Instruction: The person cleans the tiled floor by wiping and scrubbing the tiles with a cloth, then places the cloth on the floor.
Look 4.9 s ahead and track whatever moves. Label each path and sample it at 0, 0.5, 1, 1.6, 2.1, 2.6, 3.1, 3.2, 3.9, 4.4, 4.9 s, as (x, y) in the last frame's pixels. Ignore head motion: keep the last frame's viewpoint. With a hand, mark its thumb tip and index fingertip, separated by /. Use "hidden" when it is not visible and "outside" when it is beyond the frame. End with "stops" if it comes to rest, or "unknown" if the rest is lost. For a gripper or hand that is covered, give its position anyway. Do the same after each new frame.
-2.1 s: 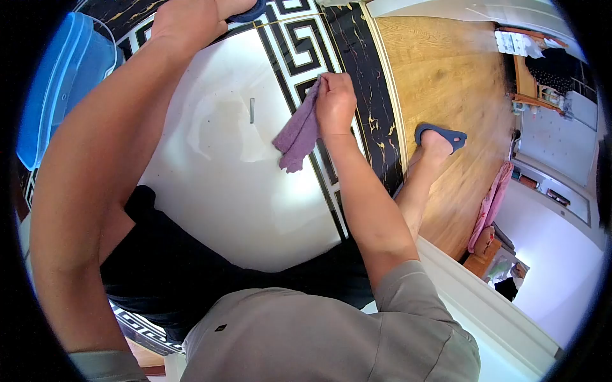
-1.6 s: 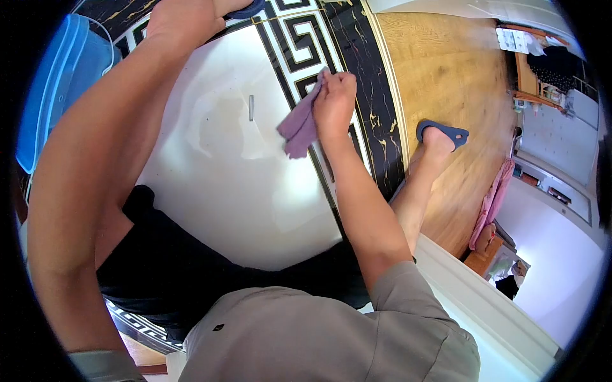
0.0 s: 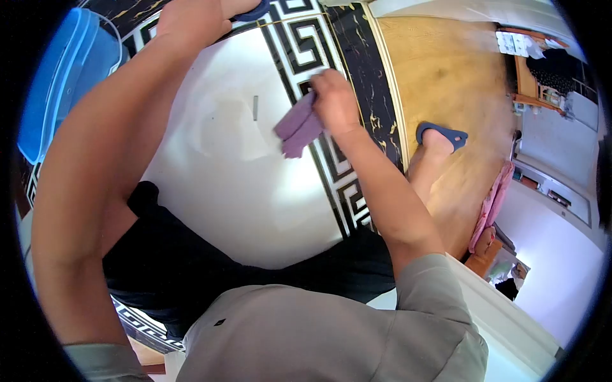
purple and gray cleaning cloth: (298, 126) (283, 160) (286, 164) (283, 167) (274, 149) (279, 214) (293, 205) (295, 201) (293, 183) (293, 182) (290, 177)
left hand: (212, 14)/outside (220, 15)/outside (222, 17)/(202, 0) (220, 18)/outside (224, 20)/outside (225, 18)/outside (222, 19)/(199, 2) (219, 14)/(197, 0) (214, 22)/(200, 16) stops
right hand: (320, 91)/(313, 81) (305, 133)/(302, 120) (311, 120)/(309, 114) (313, 139)/(313, 137) (298, 112)/(299, 107) (308, 218)/(298, 212) (328, 181)/(330, 175) (327, 170)/(331, 164) (309, 141)/(318, 140) stops

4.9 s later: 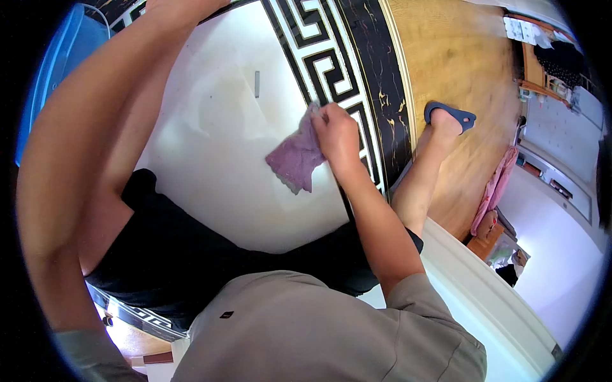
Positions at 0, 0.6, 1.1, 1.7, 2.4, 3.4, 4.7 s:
purple and gray cleaning cloth: (295, 157) (293, 146) (285, 122) (282, 101) (284, 100) (272, 50) (274, 64)
right hand: (315, 115)/(323, 117) (312, 105)/(319, 109) (304, 85)/(311, 86) (293, 63)/(305, 65) (298, 71)/(306, 69) (263, 2)/(283, 3) (275, 12)/(284, 13)

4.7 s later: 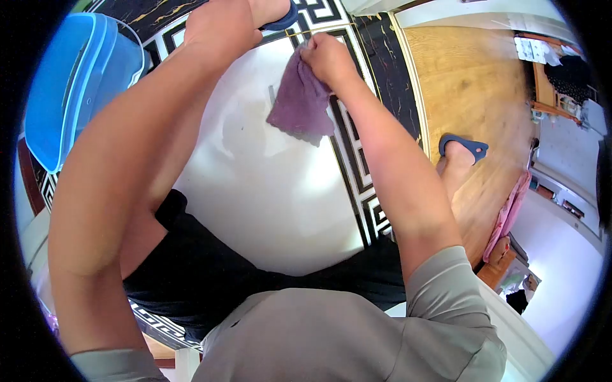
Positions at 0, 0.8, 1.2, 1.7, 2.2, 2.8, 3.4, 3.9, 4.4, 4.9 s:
purple and gray cleaning cloth: (301, 100) (305, 121) (345, 182) (334, 180) (318, 188) (319, 168) (318, 162) (303, 107) (299, 96) (298, 94)
left hand: (248, 27)/(226, 6) (249, 27)/(226, 3) (253, 26)/(232, 4) (251, 28)/(231, 5) (253, 29)/(231, 7) (247, 30)/(229, 25) (246, 27)/(226, 17) (246, 24)/(228, 7) stops
right hand: (303, 50)/(311, 51) (316, 87)/(324, 87) (381, 185)/(385, 167) (315, 232)/(314, 217) (332, 164)/(341, 149) (329, 120)/(332, 121) (328, 121)/(334, 122) (302, 49)/(308, 49) (295, 34)/(303, 34) (296, 36)/(302, 37)

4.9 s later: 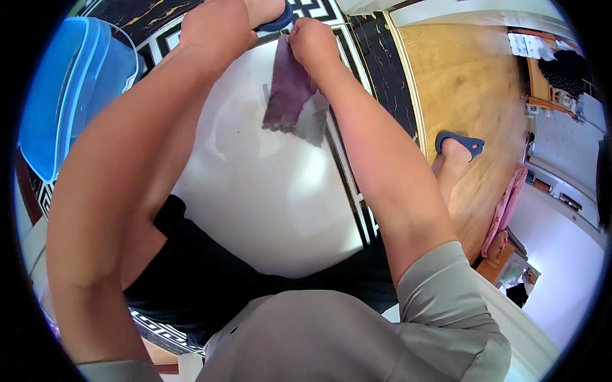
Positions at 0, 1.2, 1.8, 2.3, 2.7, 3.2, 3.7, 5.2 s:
purple and gray cleaning cloth: (294, 95) (303, 103) (321, 174) (296, 106) (296, 97) (329, 197) (296, 99) (309, 168)
right hand: (290, 36)/(296, 37) (294, 39)/(296, 38) (334, 136)/(335, 140) (304, 70)/(309, 70) (291, 38)/(294, 36) (347, 179)/(350, 181) (290, 36)/(291, 34) (308, 181)/(321, 158)

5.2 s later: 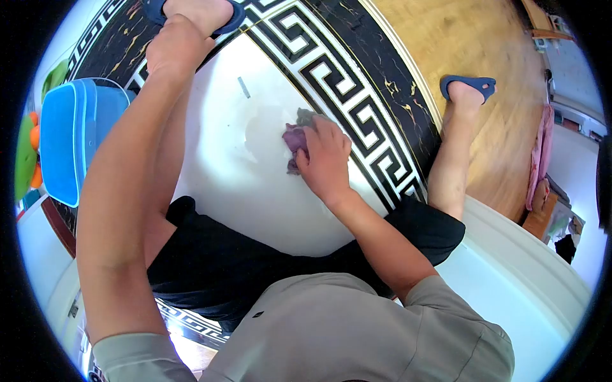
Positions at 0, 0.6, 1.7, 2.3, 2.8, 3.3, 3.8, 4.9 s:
purple and gray cleaning cloth: (299, 140) (302, 134) (301, 118) (266, 68) (328, 164) (366, 140) (334, 126) (278, 52)
small gray metal blade: (244, 87) (244, 87) (244, 87) (271, 122) (296, 154) stops
right hand: (302, 153)/(307, 128) (296, 135)/(304, 114) (281, 112)/(285, 99) (241, 65)/(243, 60) (338, 156)/(333, 141) (359, 149)/(366, 130) (311, 125)/(314, 110) (240, 45)/(242, 41)

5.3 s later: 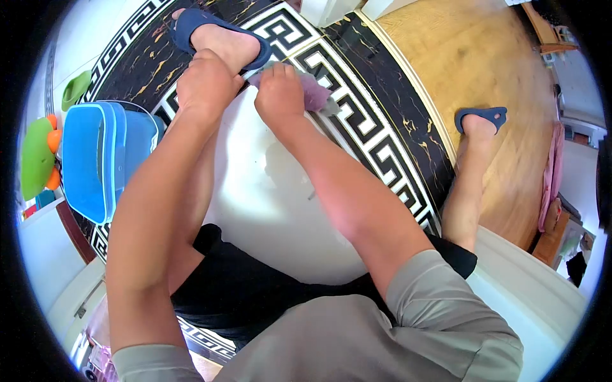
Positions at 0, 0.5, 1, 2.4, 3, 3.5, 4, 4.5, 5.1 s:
purple and gray cleaning cloth: (304, 91) (367, 168) (347, 161) (329, 130) (358, 163) (355, 156) (337, 161) (354, 163) (345, 157)
right hand: (262, 82)/(266, 77) (341, 169)/(340, 161) (316, 149)/(316, 143) (286, 121)/(289, 122) (336, 170)/(336, 159) (362, 161)/(364, 145) (349, 152)/(351, 147) (358, 142)/(358, 135) (339, 132)/(339, 129)

